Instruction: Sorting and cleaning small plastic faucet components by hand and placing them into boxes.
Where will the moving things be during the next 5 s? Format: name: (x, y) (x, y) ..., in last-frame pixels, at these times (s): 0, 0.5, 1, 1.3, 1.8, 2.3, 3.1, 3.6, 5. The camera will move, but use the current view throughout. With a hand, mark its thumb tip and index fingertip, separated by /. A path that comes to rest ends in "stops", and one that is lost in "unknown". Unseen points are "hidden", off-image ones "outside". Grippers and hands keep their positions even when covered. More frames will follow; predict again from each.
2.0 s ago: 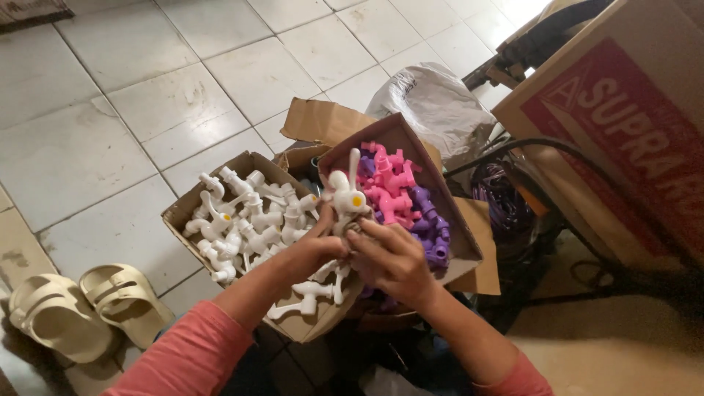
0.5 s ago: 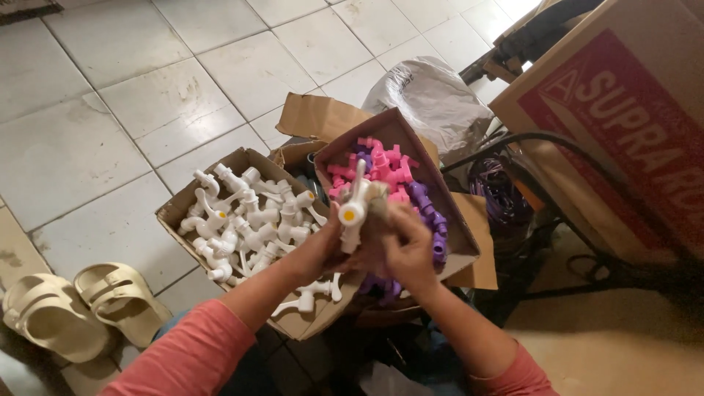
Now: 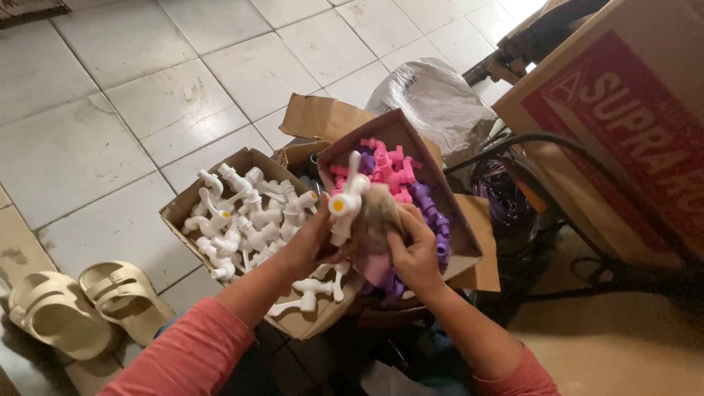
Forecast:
beige and pink cleaning cloth: (377, 229) (360, 244) (359, 230) (358, 228) (381, 225) (359, 235) (366, 232) (367, 233) (341, 247)
white plastic faucet with yellow dot: (344, 206) (338, 191) (336, 181) (332, 188) (337, 196) (344, 186) (371, 197) (372, 193) (320, 197)
left hand: (327, 193)/(368, 226) (323, 186)/(349, 190) (354, 213)/(359, 201) (347, 201)/(331, 192) (355, 216)/(339, 197) (314, 205)/(338, 207) (338, 208)/(371, 209) (315, 199)/(368, 189) (305, 176)/(353, 187)
right hand: (387, 223)/(382, 204) (377, 257)/(357, 243) (356, 256)/(352, 232) (368, 252)/(349, 242) (405, 241)/(400, 212) (388, 243)/(363, 218) (382, 248)/(363, 220) (383, 242)/(366, 213) (344, 287)/(328, 260)

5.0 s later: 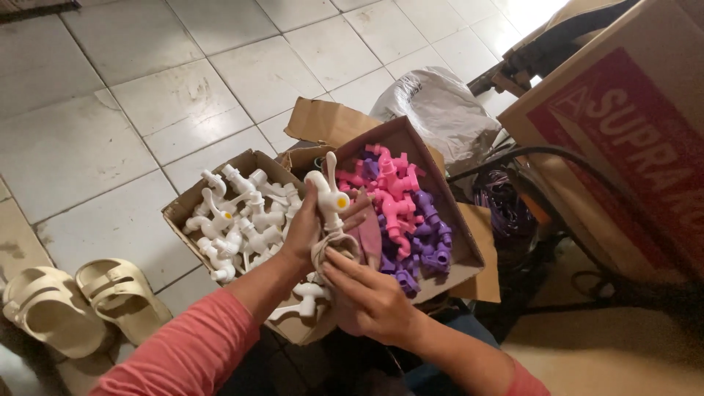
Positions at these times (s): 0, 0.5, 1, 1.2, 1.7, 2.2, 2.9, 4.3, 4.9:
beige and pink cleaning cloth: (344, 251) (368, 243) (400, 221) (375, 234) (385, 254) (371, 246) (371, 251) (379, 243) (379, 241)
white plastic faucet with yellow dot: (331, 200) (336, 212) (362, 241) (367, 257) (366, 255) (299, 264) (299, 264) hidden hidden
white plastic faucet with yellow dot: (218, 221) (218, 221) (218, 221) (218, 221) (218, 221) (218, 220) (218, 220) (346, 223) (349, 226)
left hand: (310, 178)/(357, 191) (323, 178)/(361, 207) (362, 215)/(375, 227) (362, 219)/(372, 236) (357, 220)/(365, 244) (285, 207)/(268, 230) (225, 197)/(206, 202) (336, 186)/(339, 213) (357, 202)/(370, 208)
right hand: (346, 291)/(331, 264) (370, 276)/(362, 261) (423, 229)/(407, 210) (396, 225)/(377, 214) (391, 233)/(379, 199) (395, 239)/(379, 212) (383, 246)/(361, 223) (382, 229)/(376, 192) (401, 232)/(398, 193)

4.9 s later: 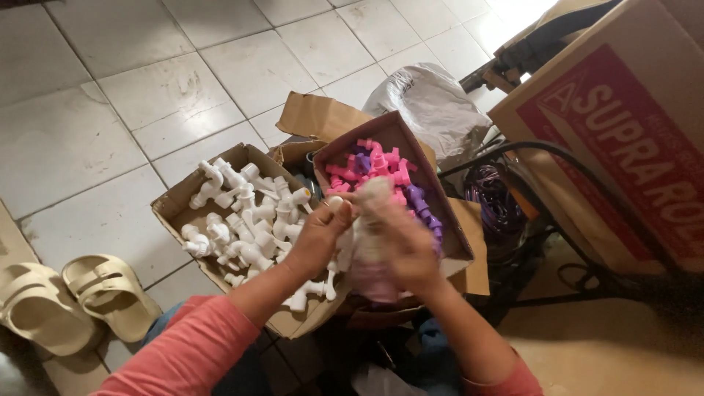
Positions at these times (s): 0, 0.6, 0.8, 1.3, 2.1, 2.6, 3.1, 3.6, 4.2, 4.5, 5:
beige and pink cleaning cloth: (372, 236) (347, 213) (357, 218) (350, 229) (350, 259) (363, 248) (405, 218) (387, 240) (390, 227) (386, 228) (359, 219)
white plastic faucet with yellow dot: (341, 220) (328, 223) (329, 223) (331, 216) (345, 213) (349, 216) (355, 230) (351, 240) (363, 261) (350, 246) (325, 229)
left hand: (350, 198)/(363, 203) (320, 186)/(355, 188) (336, 188)/(353, 194) (324, 188)/(332, 191) (324, 197)/(316, 183) (336, 201)/(329, 174) (342, 206)/(339, 175) (332, 201)/(348, 181) (360, 238)/(364, 187) (346, 215)/(357, 175) (331, 192)/(351, 199)
right hand: (394, 227)/(391, 189) (365, 241)/(343, 224) (376, 238)/(361, 221) (359, 244)/(349, 231) (344, 267)/(330, 257) (377, 249)/(364, 232) (419, 195)/(429, 176) (387, 225)/(388, 198) (394, 219)/(397, 189) (388, 210)/(389, 182) (362, 240)/(364, 208)

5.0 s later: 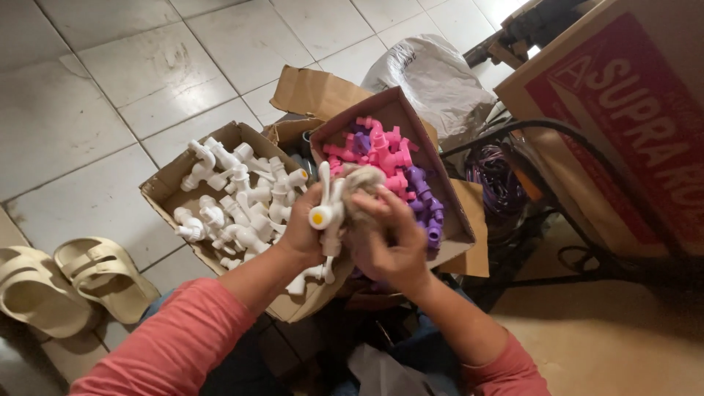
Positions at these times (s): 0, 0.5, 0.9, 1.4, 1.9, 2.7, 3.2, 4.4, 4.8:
beige and pink cleaning cloth: (362, 204) (358, 215) (374, 215) (350, 194) (377, 202) (391, 209) (390, 215) (374, 210) (379, 210)
white plastic faucet with yellow dot: (327, 215) (339, 216) (337, 198) (321, 175) (332, 183) (357, 203) (353, 196) (366, 243) (302, 203)
left hand: (332, 175)/(353, 182) (335, 193)/(342, 179) (329, 176)/(358, 176) (308, 167)/(336, 171) (315, 174)/(343, 178) (349, 186)/(362, 196) (345, 188)/(354, 193) (369, 223)/(362, 248) (294, 192)/(294, 197)
right hand: (364, 225)/(367, 192) (353, 226)/(362, 185) (378, 213)/(415, 168) (343, 245)/(329, 235) (376, 223)/(374, 213) (404, 217)/(404, 202) (406, 226)/(399, 216) (386, 206)/(377, 175) (402, 195)/(398, 171)

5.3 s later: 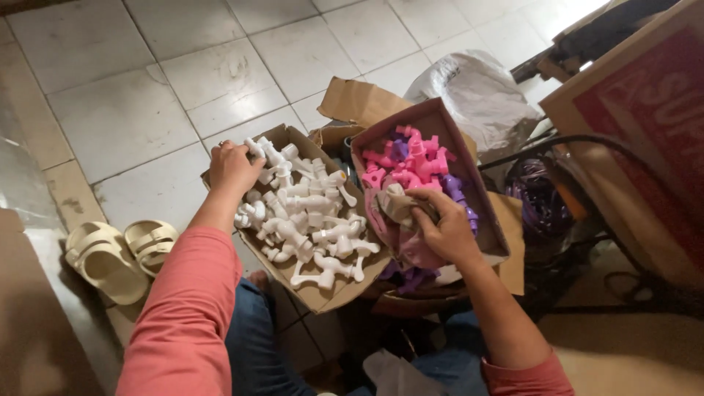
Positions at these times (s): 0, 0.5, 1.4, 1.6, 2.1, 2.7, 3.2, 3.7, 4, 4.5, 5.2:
beige and pink cleaning cloth: (399, 218) (405, 221) (409, 209) (424, 199) (385, 206) (427, 204) (393, 219) (380, 206) (375, 196) (372, 187) (389, 198)
white plastic faucet with yellow dot: (252, 155) (248, 153) (385, 228) (379, 226) (366, 228) (371, 217) (368, 230) (342, 203) (343, 192) (348, 181) (372, 219)
left hand: (265, 163)/(249, 153) (256, 163)/(240, 154) (380, 202)/(401, 203) (381, 212)/(393, 212) (373, 211)/(379, 215) (346, 167)/(394, 169) (376, 192)/(376, 176) (336, 166)/(376, 171) (340, 161)/(368, 177) (348, 168)/(386, 190) (358, 178)/(392, 197)
right hand: (413, 210)/(404, 192) (422, 206)/(419, 185) (407, 213)/(401, 207) (443, 193)/(429, 186) (397, 240)/(387, 195) (441, 199)/(454, 165) (372, 224)/(401, 194) (365, 246)/(356, 219) (366, 235)/(349, 217) (362, 238)/(349, 221) (396, 226)/(373, 207)

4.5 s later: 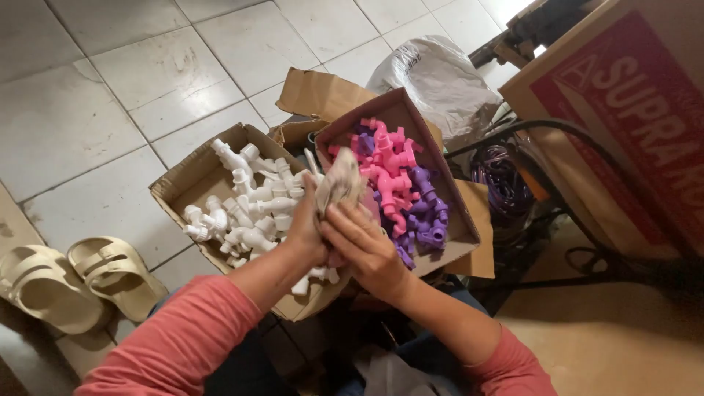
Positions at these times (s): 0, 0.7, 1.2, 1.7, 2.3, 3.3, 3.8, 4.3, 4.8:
beige and pink cleaning cloth: (342, 189) (361, 200) (368, 204) (345, 229) (327, 256) (355, 240) (357, 229) (349, 221) (347, 212)
white plastic faucet with yellow dot: (316, 185) (344, 221) (354, 212) (340, 194) (319, 188) (317, 212) (332, 226) (322, 227) (322, 205)
left hand: (315, 168)/(356, 188) (327, 177)/(363, 194) (360, 181)/(357, 191) (320, 180)/(348, 189) (302, 160)/(334, 172) (319, 168)/(338, 194) (335, 177)/(361, 159) (337, 171)/(365, 170) (324, 182)/(335, 203)
right hand: (336, 244)/(321, 227) (370, 229)/(345, 210) (377, 199)/(363, 188) (341, 249)/(317, 231) (341, 267)/(317, 248) (363, 231)/(355, 203) (356, 222)/(351, 189) (348, 234)/(333, 206) (326, 270)/(320, 223)

